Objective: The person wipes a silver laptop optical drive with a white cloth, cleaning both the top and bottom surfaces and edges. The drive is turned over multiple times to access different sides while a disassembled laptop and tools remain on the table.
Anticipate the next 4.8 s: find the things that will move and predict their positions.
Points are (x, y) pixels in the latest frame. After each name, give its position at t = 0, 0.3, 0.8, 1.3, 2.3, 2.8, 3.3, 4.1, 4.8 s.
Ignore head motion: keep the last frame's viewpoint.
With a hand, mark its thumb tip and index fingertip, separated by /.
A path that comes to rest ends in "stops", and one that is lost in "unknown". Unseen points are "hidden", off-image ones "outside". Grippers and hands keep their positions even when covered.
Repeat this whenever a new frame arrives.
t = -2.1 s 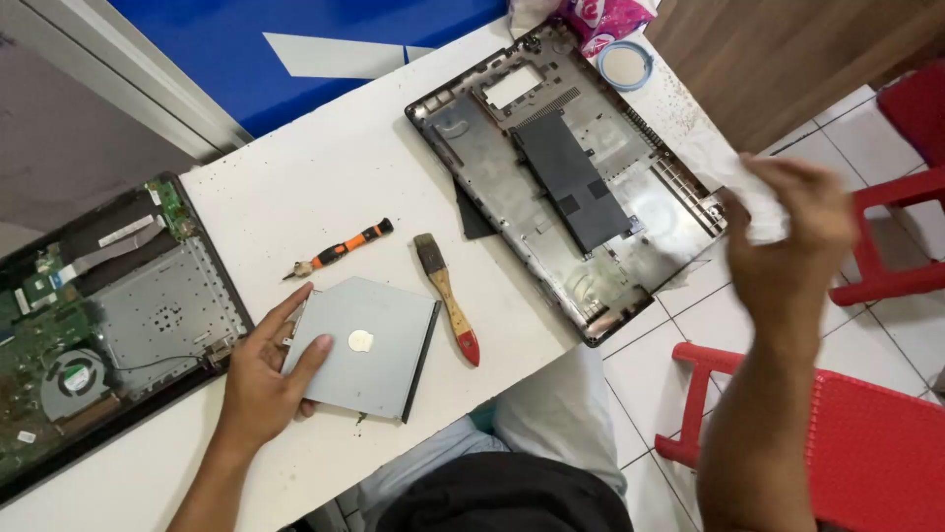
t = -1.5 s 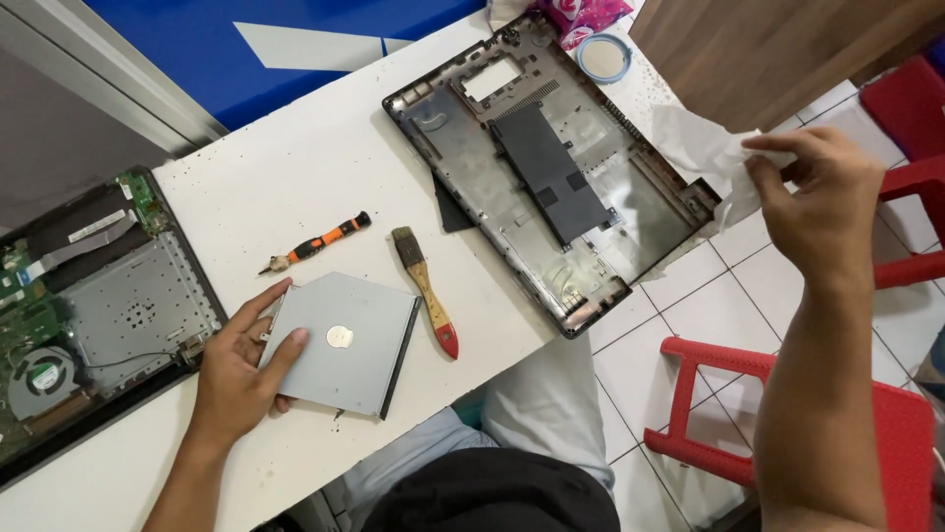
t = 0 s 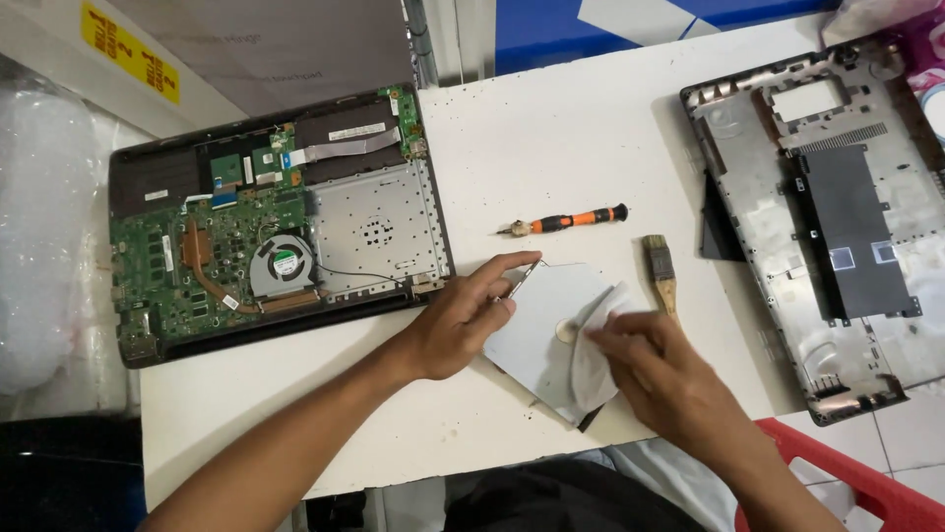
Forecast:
silver laptop optical drive: (560, 338) (566, 342) (573, 343) (571, 343) (584, 325) (569, 335) (577, 328) stops
white cloth: (594, 355) (608, 358) (617, 362) (582, 361) (516, 357) (570, 353) (602, 359) (589, 342) (620, 304)
left hand: (508, 302)/(539, 258) (520, 417)/(548, 255) (521, 405)/(551, 281) (521, 406)/(550, 281) (517, 413)/(553, 282) (532, 403)/(551, 279) (530, 393)/(551, 270) (530, 390)/(546, 264) (531, 390)/(546, 264)
right hand: (607, 364)/(594, 335) (628, 352)/(606, 338) (626, 369)/(605, 360) (593, 376)/(571, 367) (530, 381)/(504, 366) (578, 367)/(560, 350) (610, 367)/(596, 343) (606, 337)/(584, 338) (631, 301)/(620, 262)

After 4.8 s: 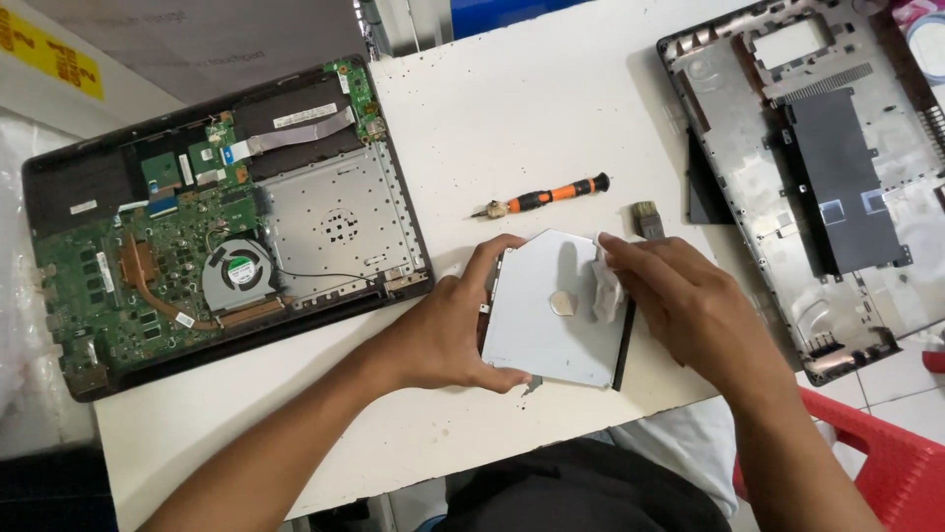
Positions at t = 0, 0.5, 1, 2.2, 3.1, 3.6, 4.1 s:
silver laptop optical drive: (560, 310) (556, 319) (563, 303) (539, 311) (559, 301) stops
white cloth: (607, 285) (543, 272) (505, 308) (513, 263) (608, 335) (596, 288) (558, 375)
right hand: (619, 281)/(604, 241) (552, 276)/(545, 265) (525, 316)/(504, 311) (542, 264)/(517, 257) (620, 334)/(603, 322) (608, 291)/(594, 277) (565, 377)/(548, 358)

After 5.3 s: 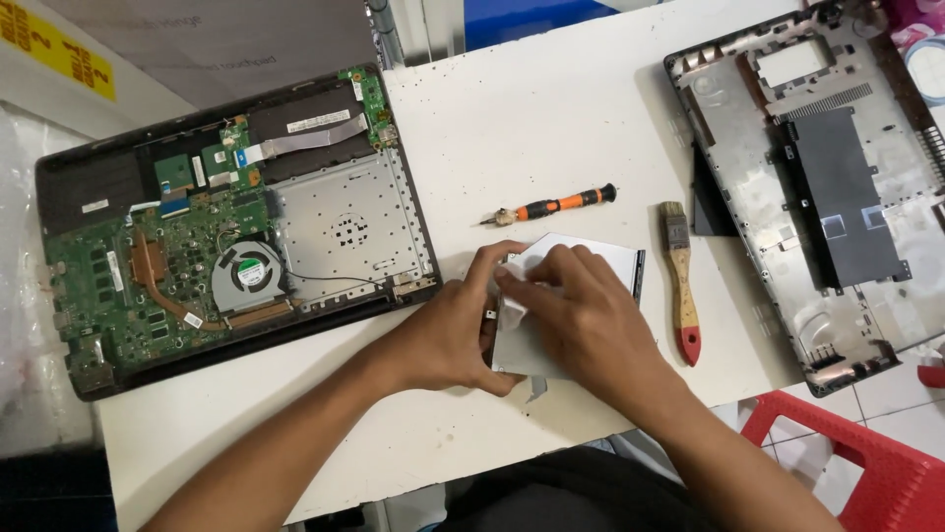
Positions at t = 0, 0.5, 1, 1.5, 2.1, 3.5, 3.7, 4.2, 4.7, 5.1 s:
white cloth: (511, 296) (606, 284) (598, 326) (589, 334) (595, 319) (512, 277) (499, 316) (544, 363) (538, 367) (501, 344)
right hand: (534, 296)/(503, 288) (636, 284)/(609, 269) (624, 318)/(597, 313) (611, 332)/(595, 326) (616, 318)/(600, 316) (543, 275)/(522, 267) (527, 327)/(503, 320) (560, 361)/(541, 339) (555, 373)/(534, 350) (516, 339)/(499, 337)

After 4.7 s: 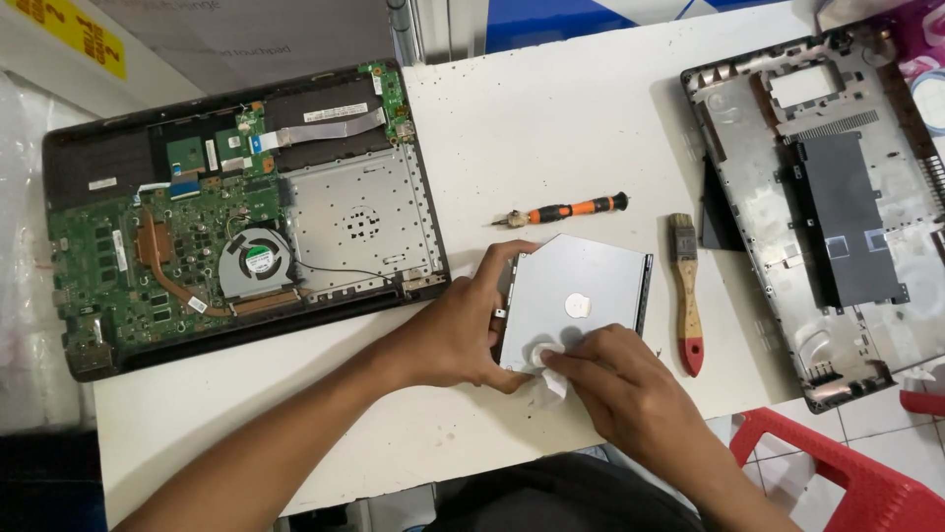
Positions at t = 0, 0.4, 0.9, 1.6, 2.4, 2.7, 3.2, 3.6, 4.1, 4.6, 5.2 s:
white cloth: (549, 369) (514, 345) (523, 280) (607, 373) (546, 278) (552, 273) (587, 271) (589, 331) (547, 349) (564, 288) (543, 308)
right hand: (566, 376)/(546, 352) (529, 341)/(512, 338) (552, 274)/(530, 270) (627, 370)/(599, 370) (571, 275)/(546, 277) (577, 269)/(547, 262) (615, 272)/(583, 255) (619, 335)/(591, 310) (572, 342)/(545, 333) (592, 289)/(564, 275) (565, 305)/(546, 303)

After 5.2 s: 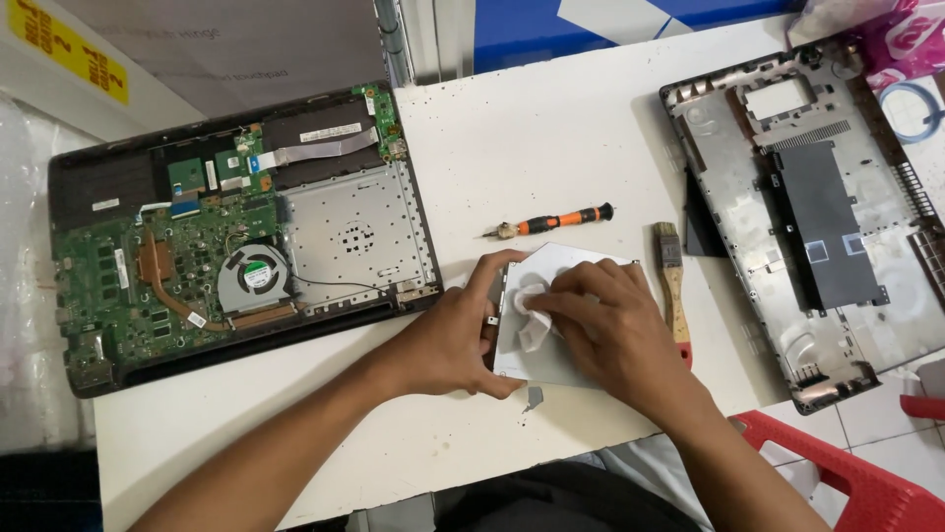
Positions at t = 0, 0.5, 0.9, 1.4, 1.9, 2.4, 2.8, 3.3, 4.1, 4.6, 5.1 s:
silver laptop optical drive: (561, 315) (563, 319) (563, 319) (561, 319) (562, 319) (563, 317) (565, 321) (570, 321) (559, 327) (526, 332) (524, 369)
white cloth: (533, 315) (559, 304) (586, 335) (583, 283) (538, 291) (545, 384) (579, 386) (600, 361) (686, 337) (631, 399) (638, 403)
left hand: (517, 393)/(527, 268) (518, 401)/(528, 262) (516, 404)/(526, 262) (516, 399)/(525, 263) (517, 397)/(525, 265) (527, 398)/(532, 265) (521, 398)/(529, 267) (524, 399)/(534, 260) (518, 329)/(502, 215) (489, 283)/(496, 275) (523, 325)/(499, 274)
right hand: (555, 311)/(537, 310) (579, 302)/(562, 297) (604, 326)/(588, 326) (606, 280)/(596, 270) (558, 281)/(549, 275) (557, 373)/(559, 364) (588, 378)/(596, 372) (610, 360)/(617, 348) (678, 321)/(681, 313) (625, 385)/(619, 381) (612, 382)/(626, 372)

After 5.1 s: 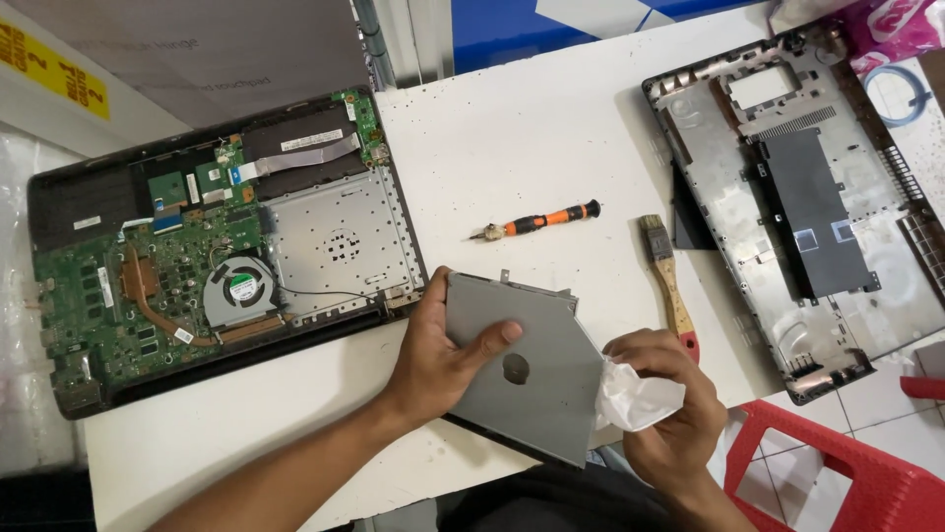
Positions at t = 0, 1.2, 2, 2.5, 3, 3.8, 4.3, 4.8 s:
silver laptop optical drive: (518, 368) (531, 387) (531, 396) (521, 383) (519, 381) (514, 374) (523, 384) (510, 379)
white cloth: (633, 398) (627, 371) (660, 349) (627, 362) (614, 402) (598, 428) (623, 361) (606, 397)
left hand: (514, 324)/(490, 273) (541, 353)/(494, 326) (540, 355)/(517, 298) (524, 333)/(504, 300) (518, 330)/(500, 300) (505, 320)/(497, 280) (524, 338)/(502, 294) (504, 332)/(452, 260)
right hand: (607, 377)/(620, 366) (620, 361)/(610, 348) (636, 335)/(665, 318) (598, 353)/(597, 353) (582, 399)/(607, 416) (566, 415)/(598, 436) (596, 354)/(606, 351) (589, 388)/(592, 386)

